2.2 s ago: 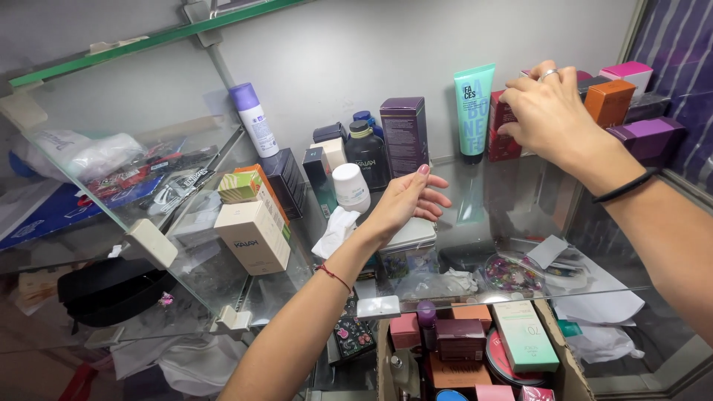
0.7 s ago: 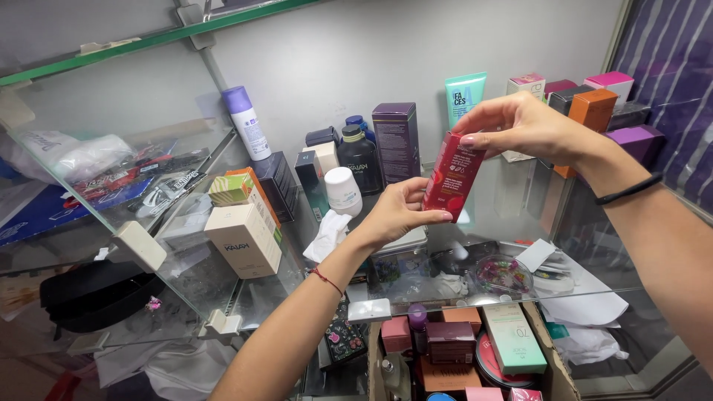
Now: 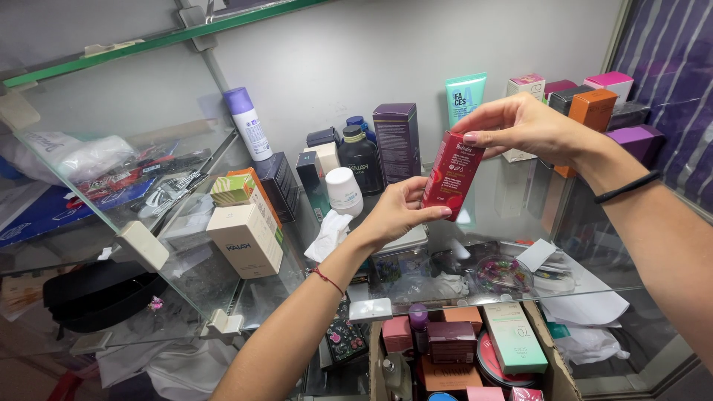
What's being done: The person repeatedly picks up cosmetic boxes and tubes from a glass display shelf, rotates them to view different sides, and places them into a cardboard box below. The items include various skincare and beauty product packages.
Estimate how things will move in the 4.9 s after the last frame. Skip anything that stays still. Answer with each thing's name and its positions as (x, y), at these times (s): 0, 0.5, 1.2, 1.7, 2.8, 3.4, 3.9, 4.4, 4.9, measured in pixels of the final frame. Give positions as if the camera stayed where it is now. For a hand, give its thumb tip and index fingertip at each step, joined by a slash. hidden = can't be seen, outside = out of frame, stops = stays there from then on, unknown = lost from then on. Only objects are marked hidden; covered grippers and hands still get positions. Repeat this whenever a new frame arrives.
red cosmetic box: (453, 175) (442, 166) (461, 181) (453, 179) (515, 332) (466, 363) (468, 360) (464, 356) (461, 353)
left hand: (449, 212)/(447, 187) (414, 164)/(435, 180) (452, 211)/(446, 177) (445, 210)/(437, 176) (412, 164)/(440, 186) stops
right hand: (470, 140)/(452, 133) (467, 158)/(435, 124) (459, 150)/(456, 146) (460, 137)/(448, 136) (538, 331)/(502, 266) (460, 373)/(441, 332) (462, 362)/(443, 332) (472, 375)/(448, 351) (500, 105)/(527, 89)

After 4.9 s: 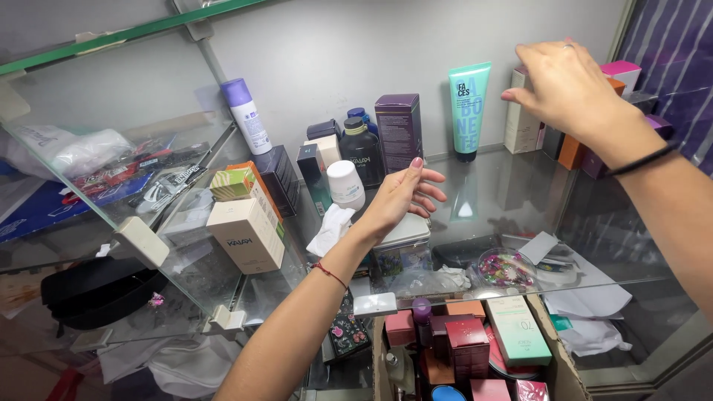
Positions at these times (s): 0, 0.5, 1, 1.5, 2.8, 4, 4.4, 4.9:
cream box with pink top: (520, 115) (520, 113) (504, 128) (452, 164) stops
left hand: (419, 160)/(444, 182) (420, 161)/(443, 183) (435, 181)/(438, 182) (454, 212)/(442, 169) (458, 215)/(437, 166) (451, 197)/(441, 165) (450, 201)/(440, 165) (449, 206)/(440, 166)
right hand: (504, 97)/(532, 80) (529, 114)/(526, 78) (490, 128)/(494, 100) (453, 141)/(447, 113) (452, 125)/(445, 120) (463, 128)/(451, 106) stops

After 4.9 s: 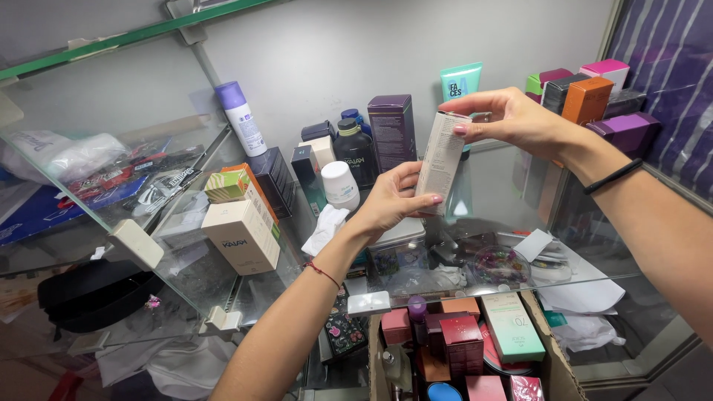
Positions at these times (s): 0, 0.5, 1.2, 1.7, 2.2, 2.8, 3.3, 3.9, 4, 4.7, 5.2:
cream box with pink top: (442, 163) (442, 163) (501, 327) (401, 382) (391, 397) outside hidden hidden hidden hidden hidden
magenta, white and green Tododia box: (540, 86) (540, 86) (540, 86) (540, 86) (540, 86) (540, 86) (540, 86) (540, 86) (516, 116) (504, 106) (470, 115)
left hand: (443, 204)/(434, 165) (442, 201)/(433, 165) (398, 153)/(434, 179) (401, 153)/(435, 181) (404, 154)/(437, 182) (408, 154)/(439, 183) (409, 158)/(437, 185) (412, 160)/(436, 185) (413, 161)/(436, 186) (414, 163)/(437, 187) (442, 193)/(432, 171)
right hand: (455, 131)/(440, 108) (456, 133)/(441, 110) (539, 348)/(520, 272) (399, 389)/(383, 354) outside/(373, 385) outside/(366, 385) (434, 251)/(429, 240) (517, 93)/(549, 102) (513, 97)/(545, 106) (509, 79)/(516, 74) (472, 83)/(479, 71)

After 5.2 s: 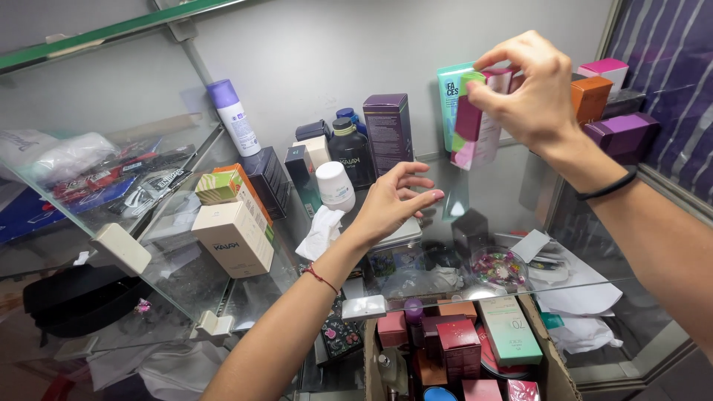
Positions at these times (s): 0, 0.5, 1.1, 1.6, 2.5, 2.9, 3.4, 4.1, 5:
magenta, white and green Tododia box: (479, 119) (436, 170) (432, 167) (427, 159) (424, 154) (432, 152) (433, 151) (457, 176) (522, 328)
left hand: (441, 194)/(431, 172) (442, 197)/(429, 161) (436, 193)/(423, 154) (411, 161)/(419, 145) (408, 153)/(428, 160) (432, 173)/(430, 158) (429, 169)/(432, 156) (437, 182)/(428, 152) (409, 161)/(440, 174)
right hand: (471, 82)/(479, 69) (426, 129)/(429, 123) (444, 131)/(424, 117) (452, 135)/(427, 105) (441, 136)/(425, 114) (444, 117)/(434, 108) (443, 115)/(434, 106) (450, 172)/(458, 110) (508, 339)/(531, 326)

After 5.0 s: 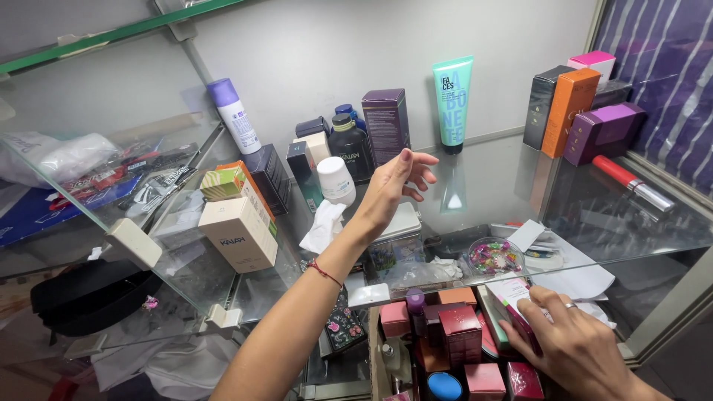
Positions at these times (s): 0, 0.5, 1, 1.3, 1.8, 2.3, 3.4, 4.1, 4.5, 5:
tall orange box: (569, 113) (569, 113) (569, 113) (569, 113) (555, 114) (517, 105) (443, 147) (442, 145) stops
left hand: (408, 152)/(437, 165) (410, 151)/(440, 168) (429, 176)/(434, 179) (429, 179)/(430, 186) (429, 182)/(430, 186) (433, 189)/(427, 169) (424, 189)/(419, 159) (424, 187)/(419, 158) (405, 158)/(417, 151) (430, 175)/(423, 154)
right hand: (506, 320)/(527, 307) (490, 355)/(514, 295) (490, 173)/(495, 168) (530, 91)/(572, 68) (535, 108)/(563, 67) (493, 91)/(499, 73) (448, 111)/(442, 111) (450, 115)/(441, 110) (450, 120)/(438, 102) (453, 120)/(444, 100)

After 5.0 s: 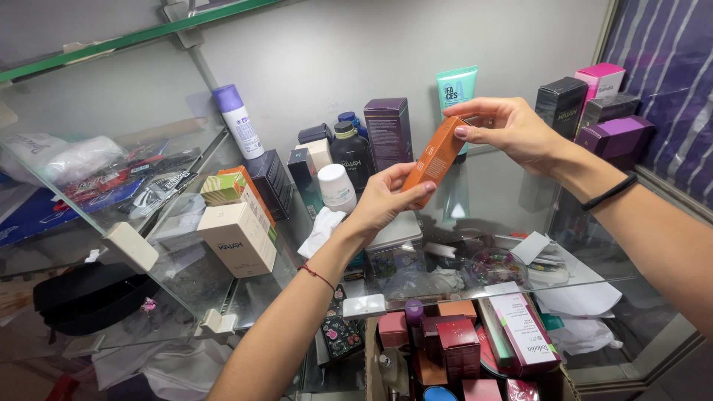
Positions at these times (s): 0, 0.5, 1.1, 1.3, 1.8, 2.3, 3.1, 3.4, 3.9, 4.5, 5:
tall orange box: (435, 162) (435, 163) (432, 155) (432, 157) (433, 156) (483, 298) (401, 346) (404, 341) (403, 377) (389, 385) (390, 385)
left hand: (433, 187)/(427, 165) (435, 198)/(426, 167) (414, 167)/(424, 161) (415, 164)/(429, 164) (429, 183)/(428, 166) (430, 207)/(437, 189) (432, 207)/(438, 191) (431, 208)/(439, 191) (433, 208)/(439, 192) (434, 208)/(439, 193) (426, 203)/(434, 193)
right hand: (457, 133)/(449, 112) (458, 127)/(449, 116) (459, 136)/(445, 109) (459, 134)/(448, 112) (449, 144)/(441, 111) (531, 324)/(537, 289) (411, 342)/(405, 331) (408, 327)/(405, 319) (408, 370)/(375, 367) (403, 379)/(389, 374) (464, 129)/(465, 122)

